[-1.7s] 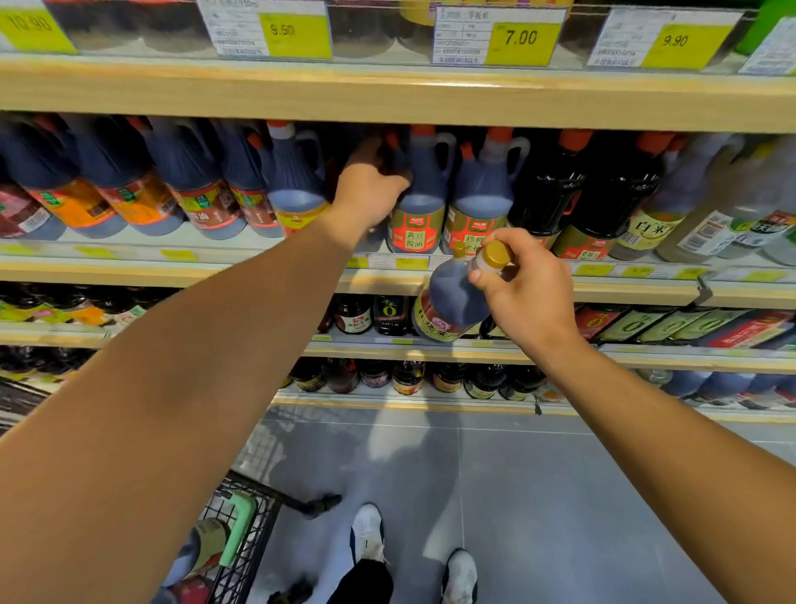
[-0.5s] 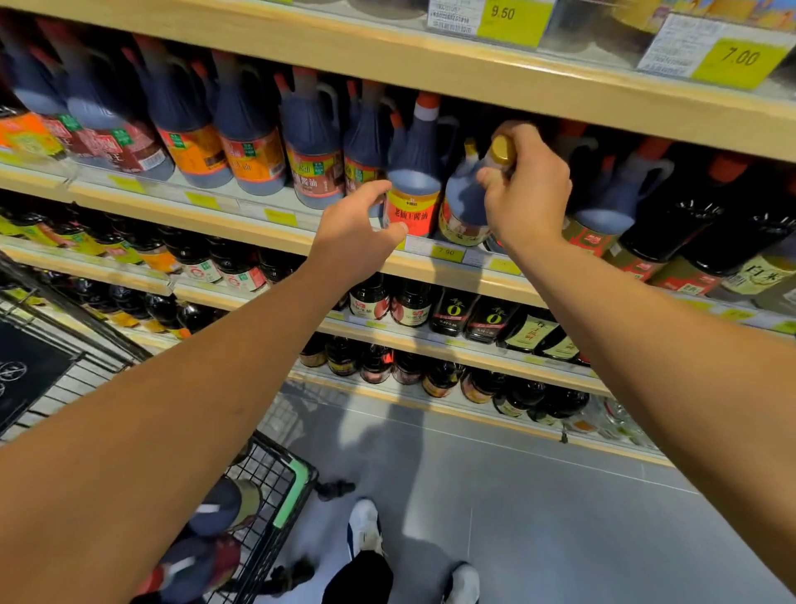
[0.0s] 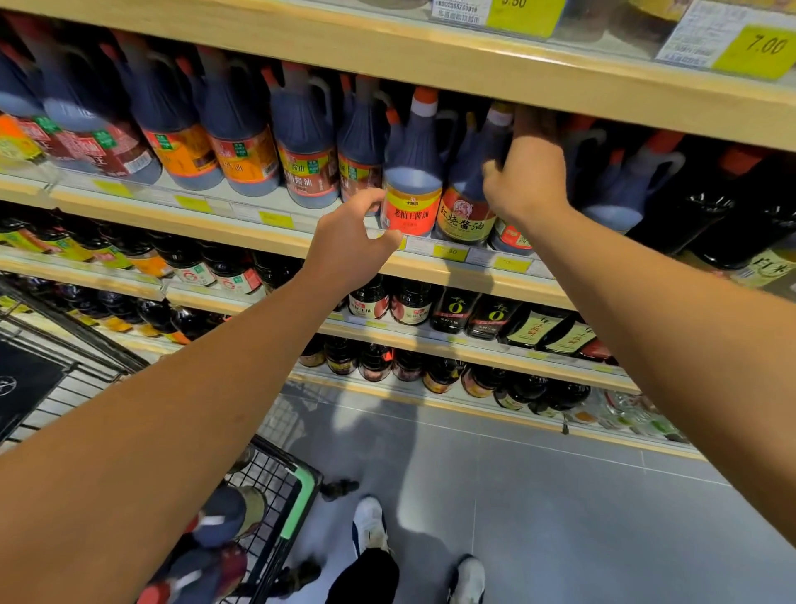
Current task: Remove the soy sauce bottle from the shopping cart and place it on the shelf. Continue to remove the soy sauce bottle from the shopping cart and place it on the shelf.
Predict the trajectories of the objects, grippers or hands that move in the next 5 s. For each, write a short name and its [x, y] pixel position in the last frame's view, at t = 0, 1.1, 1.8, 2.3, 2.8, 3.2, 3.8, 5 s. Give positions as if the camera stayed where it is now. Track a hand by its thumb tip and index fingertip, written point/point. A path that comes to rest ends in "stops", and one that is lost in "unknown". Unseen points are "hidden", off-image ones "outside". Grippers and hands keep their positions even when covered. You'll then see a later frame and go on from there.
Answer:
gold-capped soy sauce bottle: [473, 189] [485, 270] hidden hidden hidden hidden hidden hidden
black wire shopping cart with green corners: [187, 486] [187, 486] [93, 557] [148, 557] outside outside outside outside
left hand: [394, 229]/[382, 190] outside outside outside outside outside outside outside
right hand: [492, 156]/[510, 130] outside/[257, 526] [270, 583]/[268, 566] [323, 574]/[320, 567] outside outside outside outside

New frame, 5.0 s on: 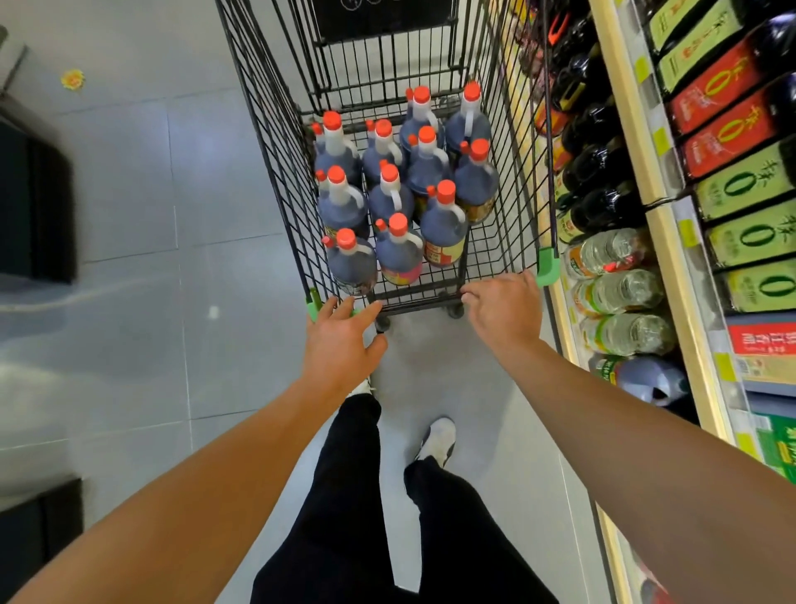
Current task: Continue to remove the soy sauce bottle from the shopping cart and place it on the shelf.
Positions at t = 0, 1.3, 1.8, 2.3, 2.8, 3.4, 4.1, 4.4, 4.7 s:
black wire shopping cart with green corners: [404, 149] [424, 191] stops
red-capped bottle with yellow and red label: [420, 120] [420, 120] [420, 120] [420, 120] [453, 174] [405, 65] [545, 349] outside outside
red-capped bottle with red and beige label: [468, 123] [468, 123] [468, 123] [496, 177] [492, 179] [538, 93] outside outside outside
left hand: [379, 336]/[374, 306] [372, 371]/[383, 347] [388, 278]/[395, 255] [439, 185]/[448, 159] [442, 176]/[444, 162] [401, 16]/outside [592, 238]/[594, 185] outside outside
right hand: [467, 293]/[465, 288] [496, 379]/[494, 370] [492, 275]/[493, 268] [490, 181]/[505, 158] [496, 176]/[507, 168] [590, 59]/[608, 35] outside outside unknown

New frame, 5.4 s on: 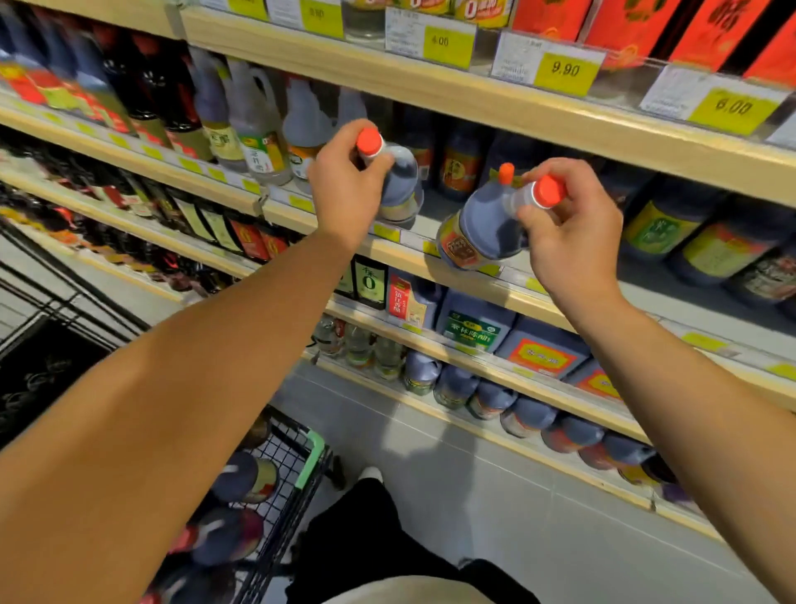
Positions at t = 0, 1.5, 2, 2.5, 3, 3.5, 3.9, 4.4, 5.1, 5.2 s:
red-capped bottle with yellow and red label: [396, 187] [397, 171] stops
red-capped bottle with red and beige label: [485, 227] [446, 187] [454, 185] stops
left hand: [386, 155]/[381, 140] [378, 177]/[379, 146] [385, 225]/[380, 180] [369, 288]/[349, 244] [218, 521]/[174, 477] outside [29, 552]/outside [120, 474]/[95, 454] [157, 455]/[151, 428] [162, 452]/[168, 429]
right hand: [518, 199]/[529, 181] [457, 133]/[462, 136] [446, 199]/[486, 170] [427, 276]/[460, 233] [276, 465]/[282, 395] [113, 516]/[114, 458] [118, 464]/[116, 422] [190, 439]/[180, 415] [213, 428]/[198, 414] [214, 427]/[200, 414]

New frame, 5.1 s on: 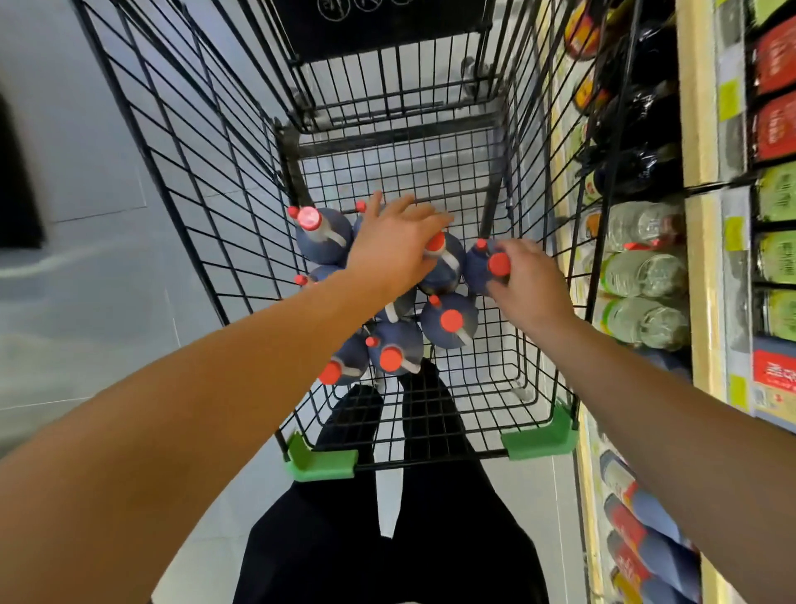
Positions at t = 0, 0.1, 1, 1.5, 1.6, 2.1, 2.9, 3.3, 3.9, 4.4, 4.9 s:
red-capped bottle with lime and orange label: [440, 263] [443, 263] [412, 180] outside outside outside outside outside outside outside outside
red-capped bottle with gold and black label: [485, 268] [485, 268] [519, 236] [639, 515] outside outside outside outside outside outside outside
left hand: [429, 252]/[447, 212] [433, 249]/[454, 226] [384, 117]/[386, 62] [351, 507]/[357, 425] outside/[442, 596] outside outside outside unknown
right hand: [491, 282]/[490, 244] [491, 280]/[491, 246] [592, 210]/[629, 180] outside outside outside outside outside unknown

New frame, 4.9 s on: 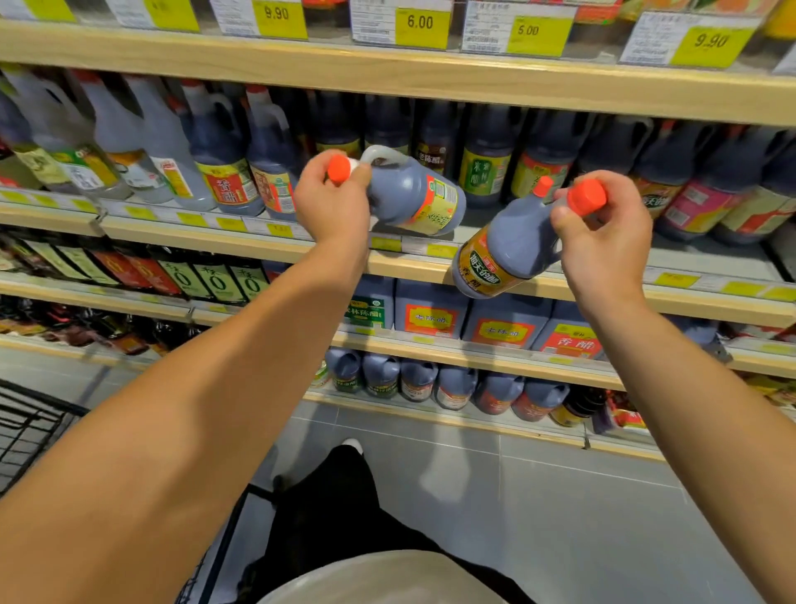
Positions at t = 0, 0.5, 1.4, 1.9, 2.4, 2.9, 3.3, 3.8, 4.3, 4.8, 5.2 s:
red-capped bottle with lime and orange label: [412, 194] [435, 194] [433, 183] [503, 190] [536, 194] stops
red-capped bottle with gold and black label: [512, 244] [533, 241] [555, 199] [607, 205] [618, 206] stops
left hand: [364, 167]/[350, 158] [417, 150]/[406, 144] [437, 188]/[407, 168] [509, 207]/[479, 190] [535, 213]/[511, 196] [529, 215]/[510, 204] [533, 214]/[512, 209] [496, 308]/[449, 271] [173, 542]/[105, 499] outside outside
right hand: [558, 211]/[570, 187] [579, 208]/[592, 187] [594, 178]/[614, 148] [643, 181]/[659, 152] [641, 166]/[646, 157] [639, 165]/[638, 159] [643, 174]/[649, 157] [555, 304]/[584, 262] [242, 500]/[252, 409] outside outside

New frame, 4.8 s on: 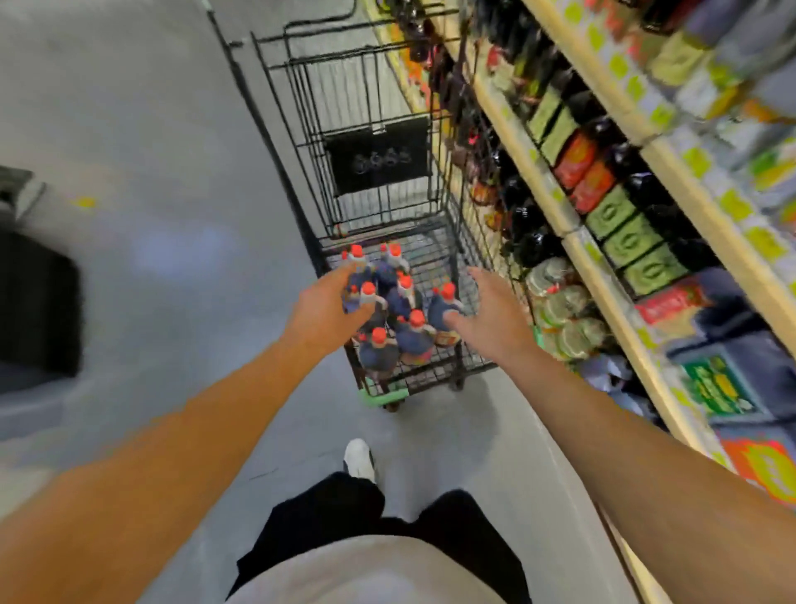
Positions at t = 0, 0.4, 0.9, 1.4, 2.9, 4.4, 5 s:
red-capped bottle with orange label: [358, 268] [358, 268] [364, 264] [368, 239] [473, 371] outside outside
red-capped bottle with red label and yellow oval: [392, 266] [392, 266] [390, 259] [412, 227] [622, 396] outside outside
left hand: [371, 304]/[361, 266] [366, 258]/[350, 229] [361, 266]/[365, 246] [364, 234]/[354, 226] [475, 270]/[459, 253] outside outside
right hand: [446, 311]/[470, 266] [408, 255]/[416, 224] [390, 264]/[385, 252] [420, 223]/[420, 213] [724, 339]/[739, 349] outside outside

